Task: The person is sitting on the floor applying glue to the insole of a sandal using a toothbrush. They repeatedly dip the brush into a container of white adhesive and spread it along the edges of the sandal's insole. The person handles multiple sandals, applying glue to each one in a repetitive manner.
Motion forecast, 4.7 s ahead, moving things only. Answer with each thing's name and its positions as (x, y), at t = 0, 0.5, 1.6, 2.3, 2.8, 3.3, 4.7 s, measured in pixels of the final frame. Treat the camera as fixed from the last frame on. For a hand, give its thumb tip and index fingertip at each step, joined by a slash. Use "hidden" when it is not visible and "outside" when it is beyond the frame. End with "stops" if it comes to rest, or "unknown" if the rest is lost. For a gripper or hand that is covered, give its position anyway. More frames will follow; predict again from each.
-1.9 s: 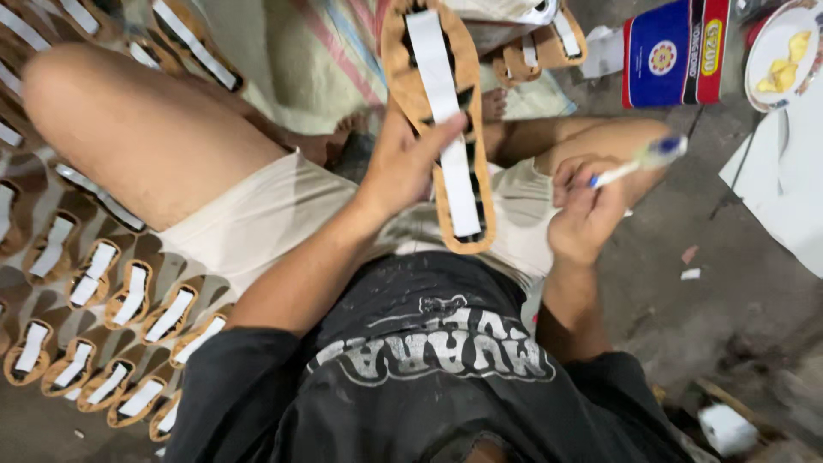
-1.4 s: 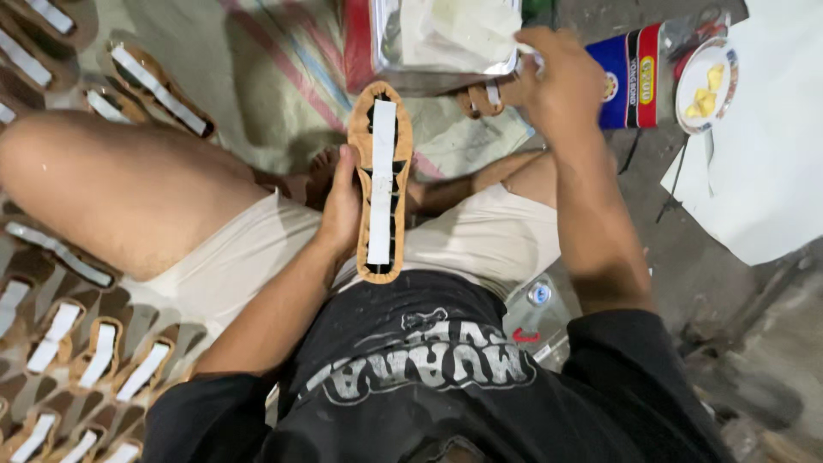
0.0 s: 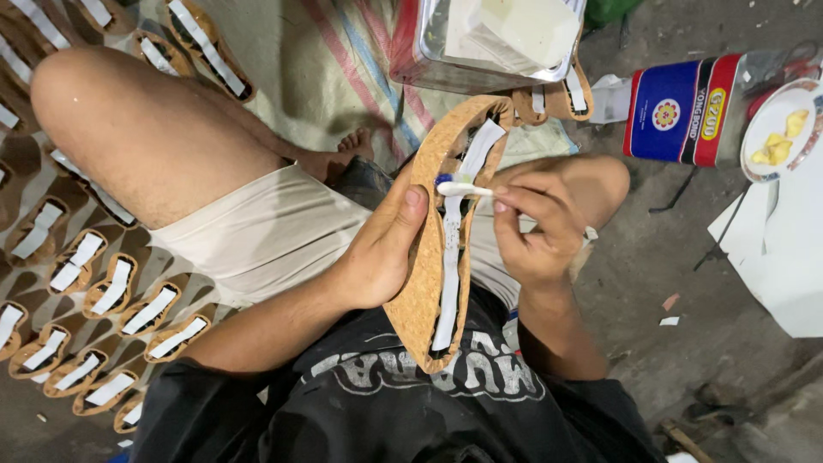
cork wedge sandal sole with white strip: (446, 229) (446, 232) (391, 161) (365, 146) (446, 168) (438, 163) (398, 111)
white and blue toothbrush: (486, 192) (491, 207) (555, 98) (549, 93) (482, 176) (485, 202) hidden
left hand: (415, 192)/(447, 156) (414, 196)/(449, 154) (357, 141)/(410, 150) (336, 151)/(363, 132) (415, 189)/(421, 136) (411, 184)/(410, 126) (360, 136)/(396, 124)
right hand: (502, 191)/(507, 185) (505, 196)/(508, 192) (551, 113)/(555, 89) (562, 93)/(567, 83) (489, 184)/(493, 169) (486, 204)/(496, 195) (575, 25)/(573, 18)

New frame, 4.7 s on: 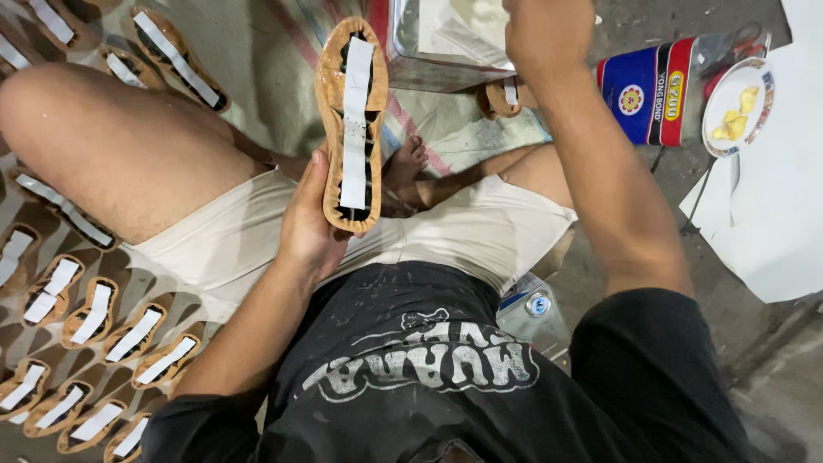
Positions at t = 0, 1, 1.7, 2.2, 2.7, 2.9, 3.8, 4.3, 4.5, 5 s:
cork wedge sandal sole with white strip: (352, 125) (372, 140) (383, 144) (387, 147) (373, 167) (360, 206) (416, 185) (376, 192) (393, 187) (392, 186)
white and blue toothbrush: hidden (437, 198) (435, 230) (445, 222) hidden hidden (607, 55) (547, 88) (516, 123) (446, 138)
left hand: (315, 154)/(353, 137) (342, 174)/(338, 117) (341, 169)/(365, 125) (344, 175)/(382, 141) (371, 195)/(377, 149) (389, 268)/(357, 185) (367, 133)/(410, 130) (316, 161)/(344, 118) (349, 177)/(345, 120) (369, 195)/(343, 128)
right hand: (522, 22)/(520, 15) (445, 201)/(447, 191) (438, 220)/(443, 217) (453, 215)/(452, 201) (326, 150)/(319, 135) (313, 138)/(305, 124) (601, 62)/(605, 48) (556, 93)/(565, 80) (524, 136)/(526, 117) (458, 156)/(464, 142)

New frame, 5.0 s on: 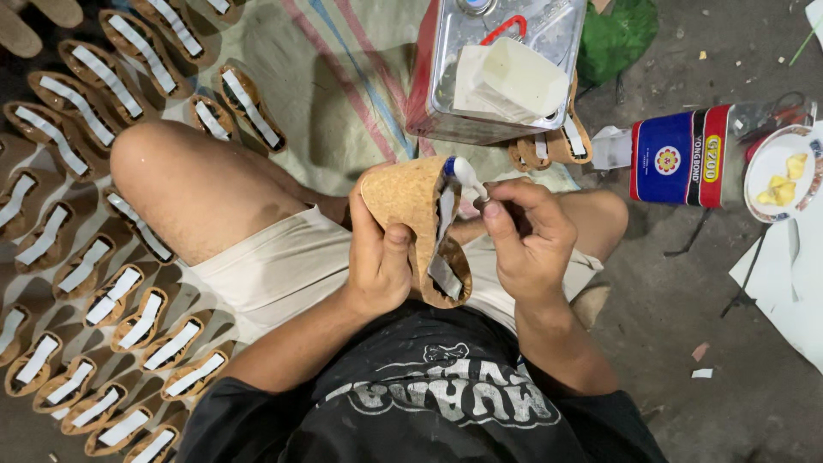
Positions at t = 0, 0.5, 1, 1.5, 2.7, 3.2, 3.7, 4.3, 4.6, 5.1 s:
cork wedge sandal sole with white strip: (422, 225) (424, 238) (439, 245) (435, 249) (395, 194) (424, 220) (426, 215) (426, 201) (431, 210) (412, 186)
white and blue toothbrush: (478, 190) (487, 186) (510, 184) (516, 177) (573, 146) (487, 178) (475, 207) (472, 233) (482, 224) (556, 160)
left hand: (399, 229)/(386, 169) (397, 221)/(397, 172) (408, 215)/(419, 176) (404, 214)/(421, 181) (361, 178)/(402, 172) (392, 201)/(408, 162) (391, 204)/(401, 157) (389, 201)/(391, 150) (391, 206)/(403, 160) (373, 176)/(419, 181)
right hand: (488, 207)/(495, 196) (496, 195)/(506, 182) (514, 187)/(523, 178) (522, 189)/(526, 181) (593, 149)/(595, 138) (496, 189)/(501, 176) (481, 214)/(488, 206) (476, 239)/(480, 233) (489, 213)/(494, 206) (554, 172)/(559, 165)

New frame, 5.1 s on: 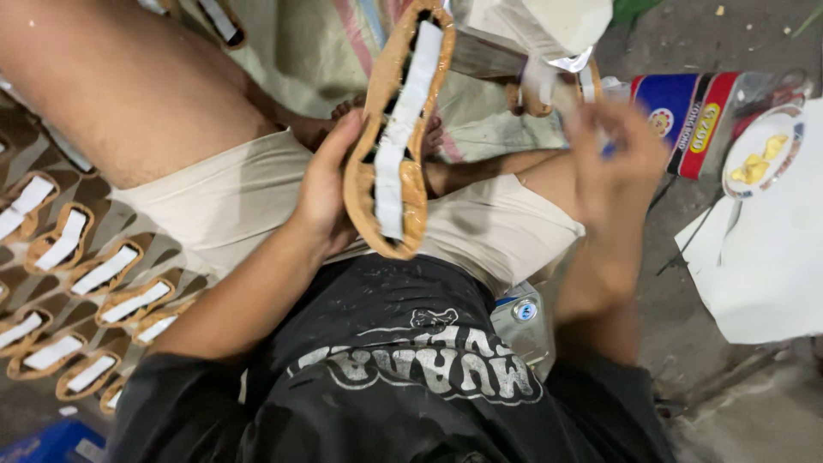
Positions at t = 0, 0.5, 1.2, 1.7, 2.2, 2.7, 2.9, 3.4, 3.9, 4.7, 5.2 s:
cork wedge sandal sole with white strip: (399, 129) (389, 113) (437, 106) (450, 112) (441, 120) (425, 128) (423, 120) (419, 127) (461, 113) (316, 53) (436, 57)
white and blue toothbrush: (572, 109) (598, 34) (447, 176) (447, 193) (449, 231) (456, 245) (450, 229) (474, 175) (450, 211) (504, 183) (450, 182)
left hand: (350, 112)/(407, 122) (327, 114)/(392, 120) (359, 147)/(395, 89) (368, 144)/(407, 100) (360, 138)/(423, 112) (351, 135)/(407, 107) (347, 133)/(409, 112) (337, 136)/(396, 101) (365, 127)/(426, 106) (257, 105)/(345, 78) (301, 68)/(396, 79)
right hand: (568, 124)/(575, 116) (604, 58)/(602, 41) (455, 187)/(461, 175) (460, 195)/(468, 187) (458, 224)/(462, 215) (460, 235)/(462, 226) (461, 228)/(462, 218) (483, 183)/(493, 181) (473, 211)/(483, 202) (418, 190)/(432, 141) (436, 92)/(447, 100)

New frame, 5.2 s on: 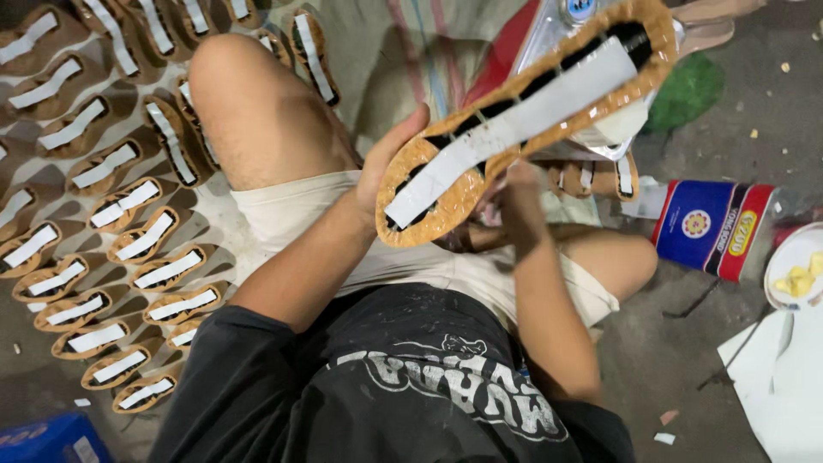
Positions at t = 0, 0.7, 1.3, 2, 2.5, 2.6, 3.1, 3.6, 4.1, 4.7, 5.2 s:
cork wedge sandal sole with white strip: (521, 122) (487, 155) (454, 87) (73, 50) (242, 15) (283, 22) (323, 92) (272, 16) outside hidden hidden
white and blue toothbrush: (498, 230) (457, 230) (458, 194) (626, 207) (713, 300) (706, 299) (727, 306) (745, 320) (687, 331) (718, 337) (745, 342)
left hand: (417, 107)/(485, 132) (407, 117)/(480, 152) (366, 81)/(455, 96) (29, 90)/(85, 41) (181, 80)/(231, 17) (215, 79)/(260, 14) (235, 85)/(279, 64) (258, 48)/(267, 43) outside outside (415, 74)/(398, 56)
right hand: (496, 159)/(503, 168) (434, 176)/(406, 165) (435, 200)/(438, 209) (580, 195)/(588, 193) (676, 261)/(688, 276) (664, 260)/(676, 277) (695, 266)/(704, 275) (691, 283)/(684, 296) (666, 301)/(664, 307) (652, 296)/(636, 302) (731, 333)/(705, 332)

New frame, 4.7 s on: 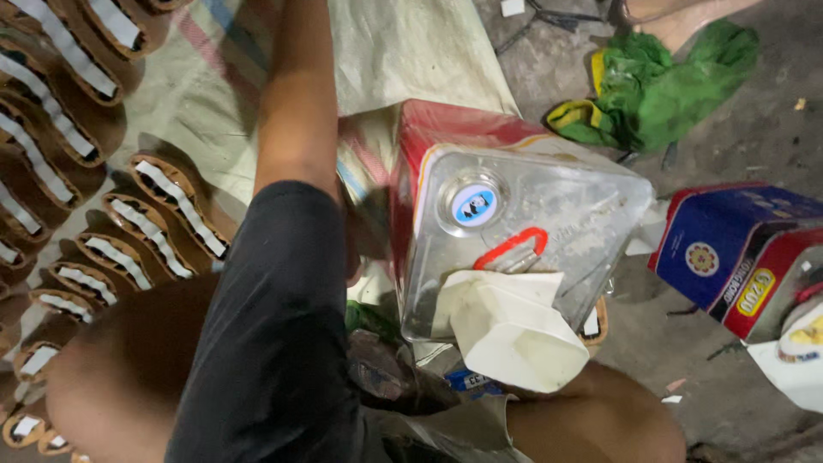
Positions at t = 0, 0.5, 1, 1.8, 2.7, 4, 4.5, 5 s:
white and blue toothbrush: outside outside (761, 367) outside (584, 374) outside outside outside
cork wedge sandal sole with white strip: (593, 322) (593, 322) (722, 324) outside (314, 453) outside outside outside
left hand: (294, 6)/(264, 0) (335, 137)/(308, 116) (402, 262)/(379, 220) outside outside/(321, 444) outside outside outside
right hand: (674, 424)/(654, 421) outside (664, 349)/(716, 350) outside (609, 401)/(600, 386) outside outside outside

